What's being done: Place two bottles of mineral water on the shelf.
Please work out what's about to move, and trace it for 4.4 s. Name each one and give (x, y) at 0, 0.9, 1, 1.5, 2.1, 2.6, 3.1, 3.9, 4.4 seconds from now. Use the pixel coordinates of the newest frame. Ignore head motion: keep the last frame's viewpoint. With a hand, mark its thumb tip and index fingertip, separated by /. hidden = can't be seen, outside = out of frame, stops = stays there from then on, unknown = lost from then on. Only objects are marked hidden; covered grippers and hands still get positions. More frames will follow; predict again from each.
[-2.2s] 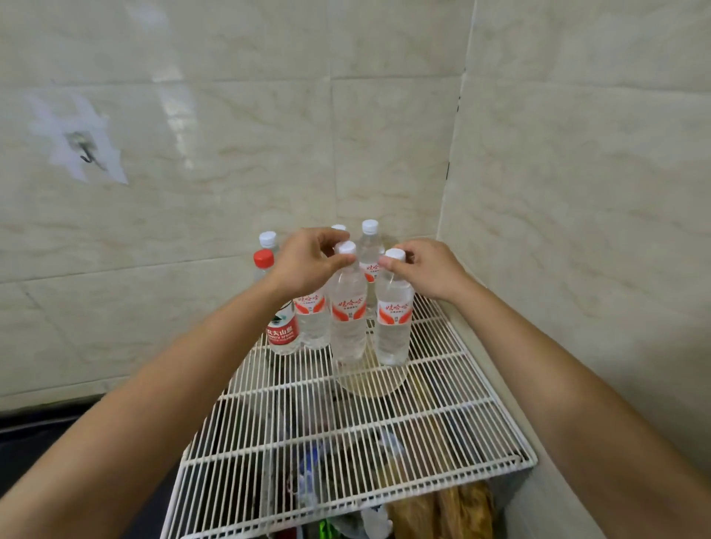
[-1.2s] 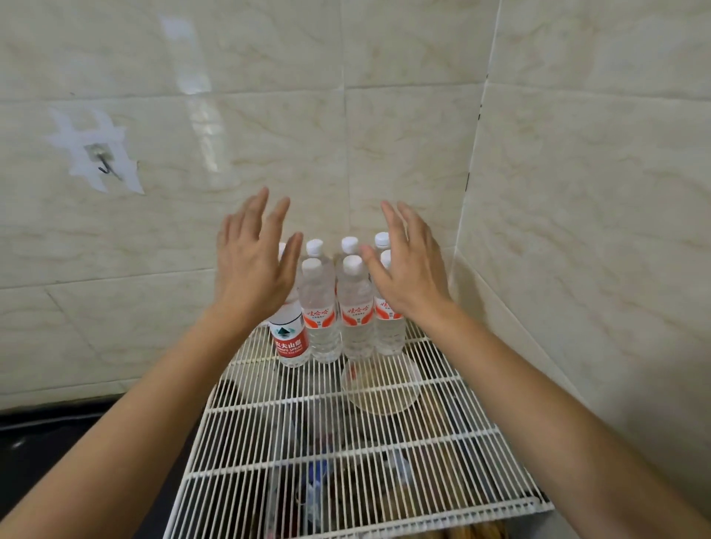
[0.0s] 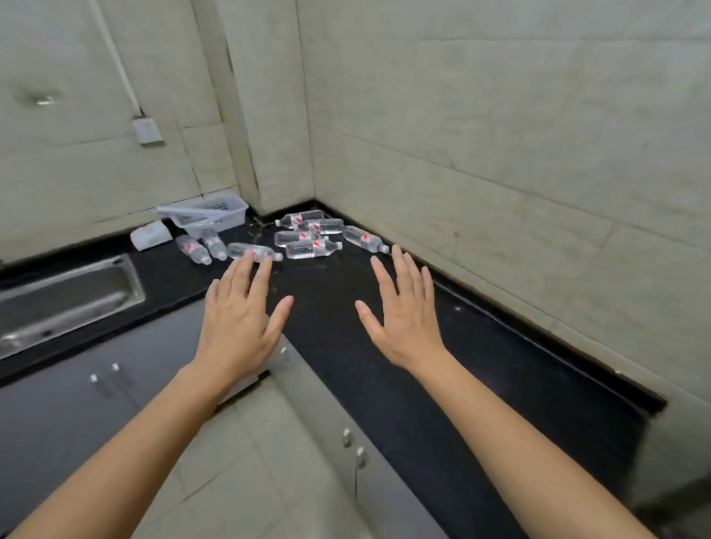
clear water bottle with white cap: (254, 252) (254, 252) (254, 252) (254, 252) (262, 250) (277, 264) (282, 258) (310, 199) (332, 161)
clear water bottle with white cap: (312, 249) (312, 249) (312, 249) (312, 249) (314, 253) (319, 271) (321, 276) (344, 229) (351, 192)
left hand: (286, 300)/(265, 265) (261, 219)/(253, 203) (260, 233)/(255, 217) (258, 249)/(268, 240) (261, 258)/(272, 247) (287, 264)/(282, 263) (295, 258)/(294, 249) (316, 203)/(315, 185) (336, 169)/(349, 152)
right hand: (362, 302)/(378, 259) (313, 225)/(323, 208) (312, 226)/(321, 210) (297, 232)/(309, 223) (303, 246)/(331, 240) (305, 276)/(321, 254) (308, 280)/(323, 259) (336, 226)/(355, 218) (344, 185)/(370, 183)

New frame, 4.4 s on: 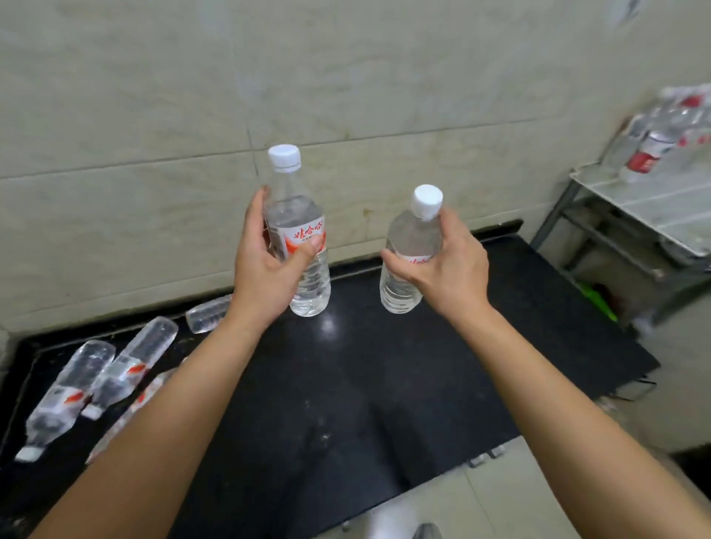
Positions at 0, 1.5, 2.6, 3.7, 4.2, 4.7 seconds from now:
clear water bottle with white cap: (298, 233) outside (694, 161) (667, 153) (671, 159) (671, 159)
clear water bottle with white cap: (410, 252) outside outside (684, 149) outside hidden
left hand: (321, 240)/(270, 196) outside (705, 198)/(678, 176) (669, 184)/(647, 171) (710, 191)/(669, 185) outside
right hand: (383, 252)/(423, 218) outside outside (674, 186)/(672, 167) outside outside/(701, 200)

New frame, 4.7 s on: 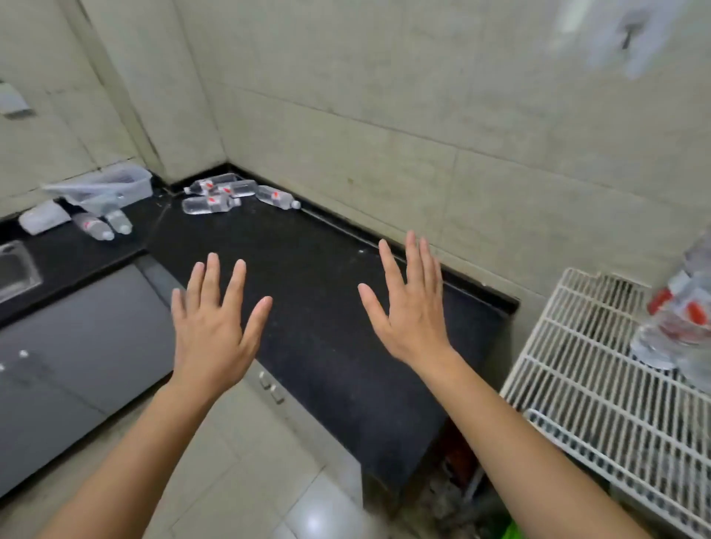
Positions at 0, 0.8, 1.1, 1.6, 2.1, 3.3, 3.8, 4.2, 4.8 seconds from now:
clear water bottle with white cap: (92, 226) (92, 226) (92, 226) (92, 226) (92, 227) (130, 198) (130, 202) (128, 193) (124, 176)
clear water bottle with white cap: (117, 219) (117, 219) (117, 219) (117, 219) (113, 218) (158, 197) (163, 198) (160, 187) (128, 171)
left hand: (262, 299)/(238, 265) (50, 249)/(34, 233) (56, 209)/(38, 197) (64, 215)/(50, 197) (85, 241)/(99, 227) (131, 194)/(135, 186) (125, 189)/(134, 192) (125, 169)/(133, 178) (133, 132)/(136, 151)
right hand: (366, 284)/(386, 240) (105, 234)/(116, 209) (101, 200)/(108, 181) (96, 201)/(104, 185) (112, 229)/(130, 221) (157, 174)/(165, 187) (156, 180)/(172, 182) (157, 168)/(160, 168) (148, 152)/(149, 151)

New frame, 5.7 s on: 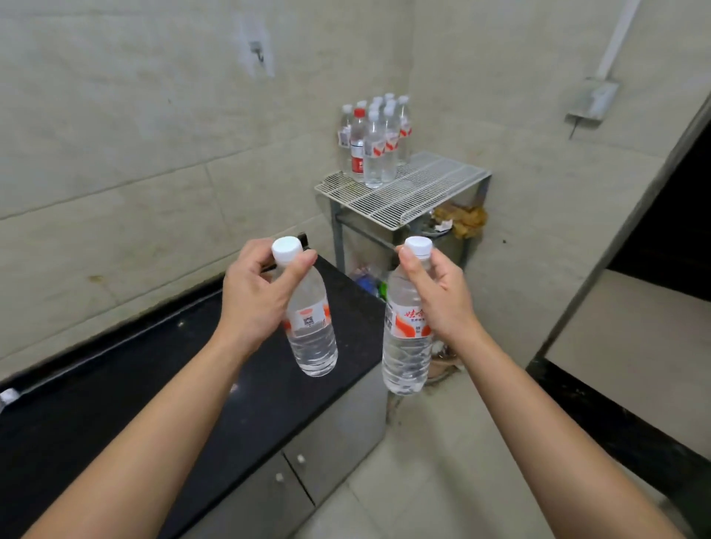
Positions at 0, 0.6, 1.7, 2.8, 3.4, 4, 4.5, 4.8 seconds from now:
clear water bottle with white cap: (306, 309) (411, 170) (434, 138) (409, 131) (410, 131) (410, 132) (410, 132) hidden
clear water bottle with white cap: (409, 318) (469, 171) (457, 127) (423, 124) (424, 124) (435, 99) (435, 99) hidden
left hand: (310, 250)/(303, 251) (411, 125)/(411, 133) (435, 113)/(428, 115) (411, 109)/(399, 109) (412, 111)/(398, 108) (402, 117)/(384, 105) (383, 195)/(356, 191) (339, 246)/(300, 247)
right hand: (402, 249)/(395, 260) (469, 124)/(465, 135) (445, 105)/(446, 106) (413, 105)/(410, 108) (415, 104)/(413, 109) (421, 115)/(417, 94) (386, 175)/(369, 150) (340, 212)/(316, 182)

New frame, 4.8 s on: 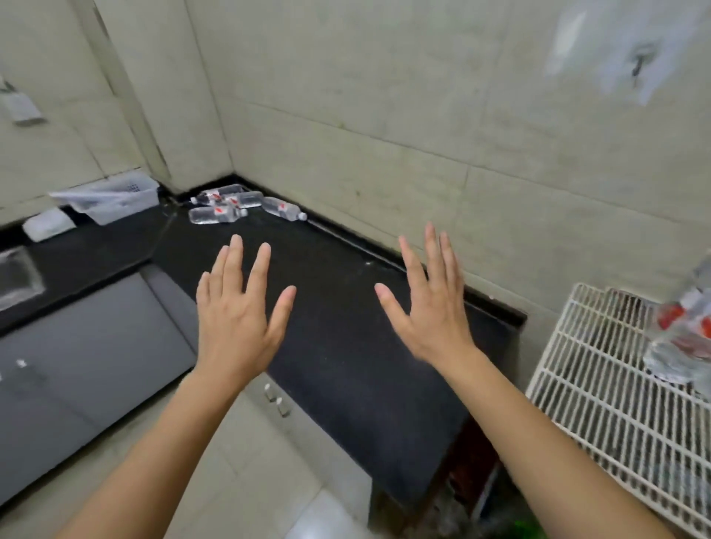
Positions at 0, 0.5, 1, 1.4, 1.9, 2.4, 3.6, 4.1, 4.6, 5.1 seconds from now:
clear water bottle with white cap: (217, 213) (217, 213) (217, 213) (217, 213) (217, 213) (216, 212) (205, 202) (208, 205) (209, 195) (195, 172)
clear water bottle with white cap: (282, 208) (282, 208) (282, 208) (282, 208) (282, 208) (282, 207) (243, 211) (240, 212) (237, 211) (221, 191)
left hand: (286, 288)/(260, 250) (136, 239)/(118, 211) (141, 173)/(137, 159) (162, 165)/(161, 155) (210, 189)/(216, 186) (229, 219)/(238, 205) (215, 206)/(218, 195) (207, 217)/(218, 198) (218, 188)/(220, 190) (218, 156)/(225, 174)
right hand: (382, 284)/(405, 236) (203, 229)/(216, 191) (196, 179)/(209, 158) (204, 178)/(215, 163) (236, 201)/(251, 190) (277, 217)/(290, 203) (237, 217)/(253, 208) (234, 201)/(253, 203) (228, 201)/(248, 201) (222, 183)/(233, 180)

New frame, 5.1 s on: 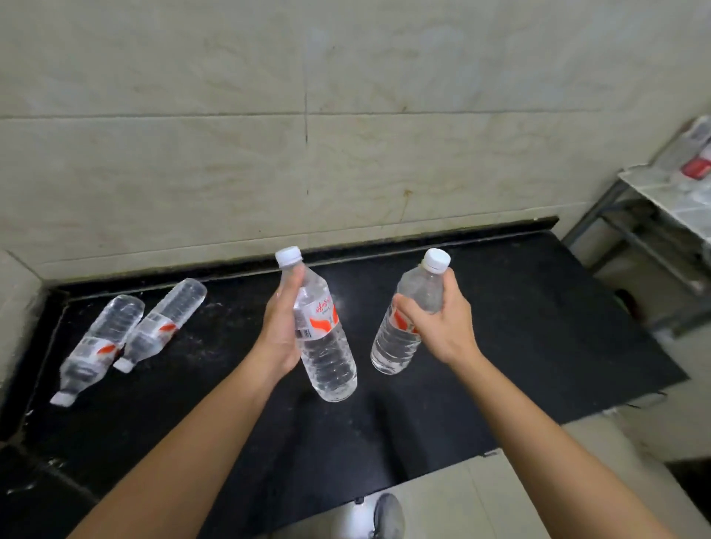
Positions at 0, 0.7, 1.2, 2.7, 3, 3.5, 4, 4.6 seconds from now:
clear water bottle with white cap: (319, 328) outside outside outside outside outside outside outside
clear water bottle with white cap: (408, 313) outside outside outside outside outside outside outside
left hand: (309, 265)/(321, 288) outside outside outside outside outside outside outside
right hand: (396, 300)/(414, 281) outside outside outside outside outside outside outside

